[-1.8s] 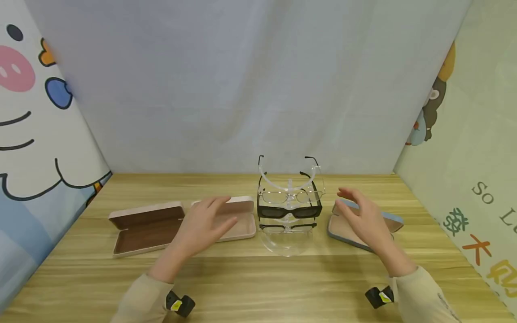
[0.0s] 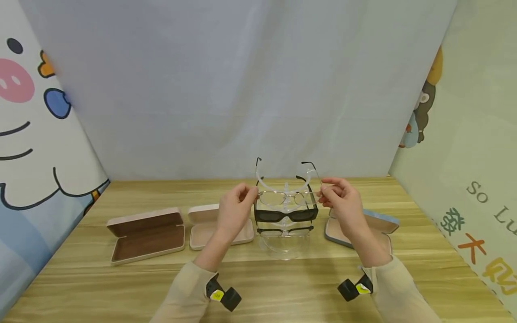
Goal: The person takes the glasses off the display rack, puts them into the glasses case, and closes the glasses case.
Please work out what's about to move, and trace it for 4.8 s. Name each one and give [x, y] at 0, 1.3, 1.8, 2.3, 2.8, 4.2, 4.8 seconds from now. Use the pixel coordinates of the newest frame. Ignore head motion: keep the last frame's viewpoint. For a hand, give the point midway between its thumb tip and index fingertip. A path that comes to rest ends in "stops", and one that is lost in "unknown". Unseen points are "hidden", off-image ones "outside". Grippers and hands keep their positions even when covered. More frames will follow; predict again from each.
thin silver wire-frame glasses: [288, 196] [292, 202] [291, 209] [295, 215] [307, 216] [358, 226] [368, 226]
left hand: [256, 190] [257, 194] [256, 197] [260, 201] [270, 205] [324, 217] [335, 219]
right hand: [314, 182] [320, 192] [317, 200] [323, 211] [334, 207] [378, 218] [388, 224]

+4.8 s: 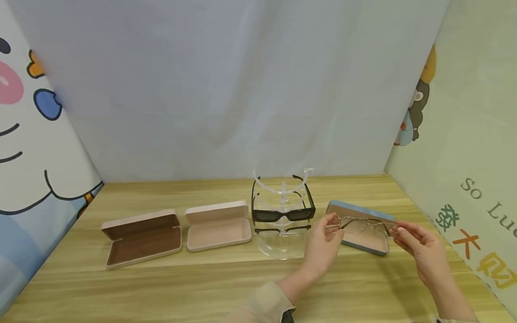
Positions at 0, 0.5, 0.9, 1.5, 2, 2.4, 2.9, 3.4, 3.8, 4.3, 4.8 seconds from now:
thin silver wire-frame glasses: [365, 224] [365, 229] [362, 228] [357, 234] [359, 236] [362, 239] [362, 239] [362, 239] hidden hidden hidden
left hand: [332, 217] [336, 221] [333, 220] [331, 225] [329, 219] [329, 213] [329, 213] [328, 211] [326, 218] [328, 224] [321, 231]
right hand: [385, 222] [386, 225] [377, 226] [373, 234] [378, 227] [381, 216] [376, 220] [381, 225] [378, 232] [377, 229] [354, 222]

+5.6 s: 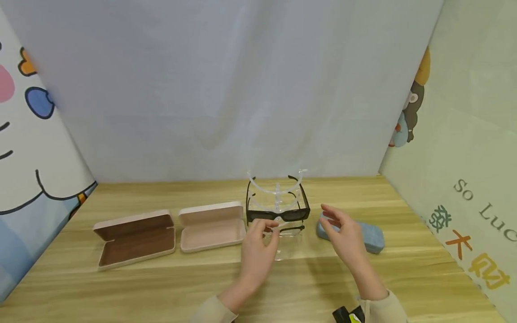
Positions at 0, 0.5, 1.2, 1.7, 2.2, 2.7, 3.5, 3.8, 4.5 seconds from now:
black sunglasses: [278, 214] [278, 214] [279, 215] [278, 207] [282, 203] [281, 205] [280, 192] [268, 185] [268, 184]
left hand: [275, 225] [254, 209] [247, 203] [244, 200] [245, 198] [241, 198] [234, 185] [225, 180] [225, 178]
right hand: [313, 209] [307, 205] [302, 205] [304, 200] [313, 197] [313, 200] [318, 186] [303, 178] [298, 174]

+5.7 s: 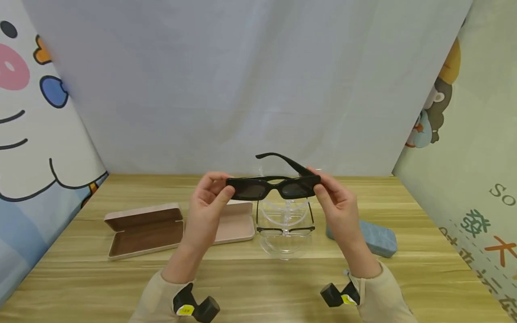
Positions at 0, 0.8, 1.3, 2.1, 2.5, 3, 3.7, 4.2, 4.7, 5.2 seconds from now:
black sunglasses: [273, 187] [266, 187] [250, 193] [232, 203] [216, 207] [211, 217] [219, 227] [220, 228] [223, 224] [220, 229]
pale pink glasses case: [227, 223] [227, 223] [227, 223] [227, 223] [227, 223] [227, 223] [227, 223] [227, 223] [227, 223] [216, 223]
left hand: [232, 182] [224, 181] [211, 189] [198, 201] [185, 207] [181, 214] [190, 223] [194, 225] [197, 229] [192, 233]
right hand: [306, 177] [294, 182] [282, 187] [264, 197] [249, 210] [237, 223] [233, 235] stops

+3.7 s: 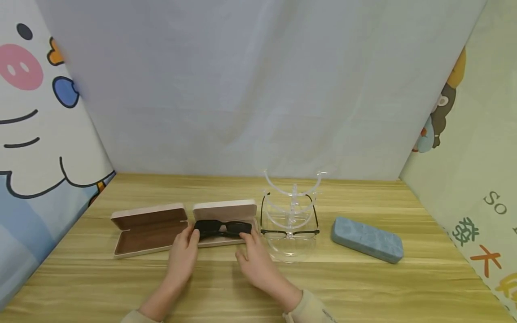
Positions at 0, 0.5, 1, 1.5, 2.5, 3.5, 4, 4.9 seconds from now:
black sunglasses: [223, 228] [225, 229] [228, 226] [224, 230] [220, 237] [221, 238] [222, 239] hidden
pale pink glasses case: [225, 223] [225, 223] [225, 223] [223, 226] [220, 235] [218, 237] [219, 238] [218, 242]
left hand: [195, 223] [198, 225] [202, 230] [197, 233] [195, 223] [192, 224] [193, 224] [193, 242]
right hand: [237, 236] [239, 234] [239, 235] [240, 237] [243, 228] [244, 227] [245, 229] [241, 243]

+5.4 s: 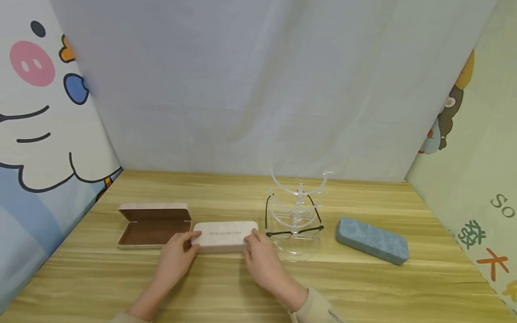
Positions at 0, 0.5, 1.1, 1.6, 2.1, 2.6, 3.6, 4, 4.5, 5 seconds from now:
pale pink glasses case: [225, 236] [229, 226] [234, 228] stops
black half-rim glasses: [295, 233] [295, 233] [295, 233] [295, 233] [293, 234] [293, 227] [291, 221] [290, 221] [288, 222] [286, 221]
left hand: [201, 234] [208, 224] [246, 223] [268, 225] [266, 226] [263, 216] [254, 203] [250, 202] stops
right hand: [243, 240] [244, 232] [284, 227] [307, 223] [311, 226] [312, 223] [316, 219] stops

